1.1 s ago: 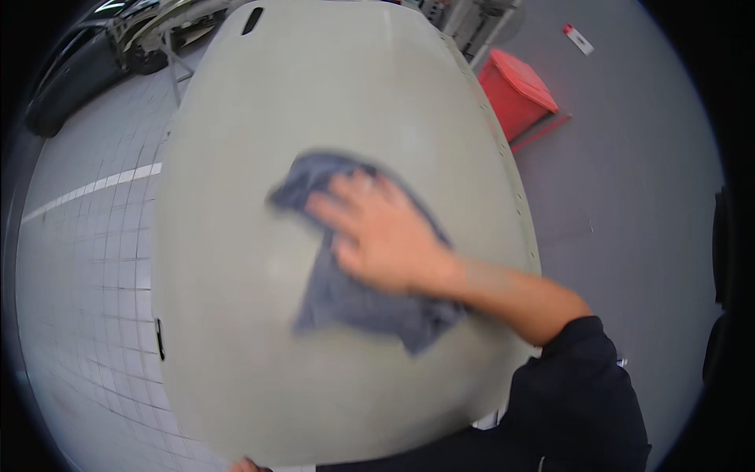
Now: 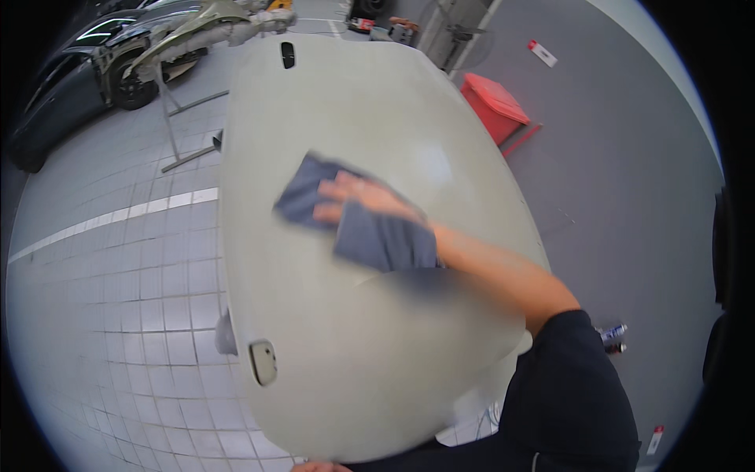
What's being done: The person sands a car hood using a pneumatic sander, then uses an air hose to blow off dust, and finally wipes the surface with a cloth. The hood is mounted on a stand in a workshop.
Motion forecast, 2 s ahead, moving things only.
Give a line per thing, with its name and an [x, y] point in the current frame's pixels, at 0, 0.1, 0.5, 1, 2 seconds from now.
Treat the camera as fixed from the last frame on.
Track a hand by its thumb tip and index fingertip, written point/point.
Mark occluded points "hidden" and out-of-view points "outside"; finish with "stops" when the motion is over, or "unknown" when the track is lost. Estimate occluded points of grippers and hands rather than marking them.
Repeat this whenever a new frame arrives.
blue-gray cloth: [360, 222] [355, 155] [330, 229] [339, 377] [316, 325]
left hand: [332, 460]/outside [333, 464]/outside outside [293, 470]/[308, 464] [239, 452]/[246, 445]
right hand: [348, 237]/[319, 217] [340, 152]/[321, 136] [322, 230]/[290, 226] [330, 378]/[290, 358] [305, 317]/[279, 273]

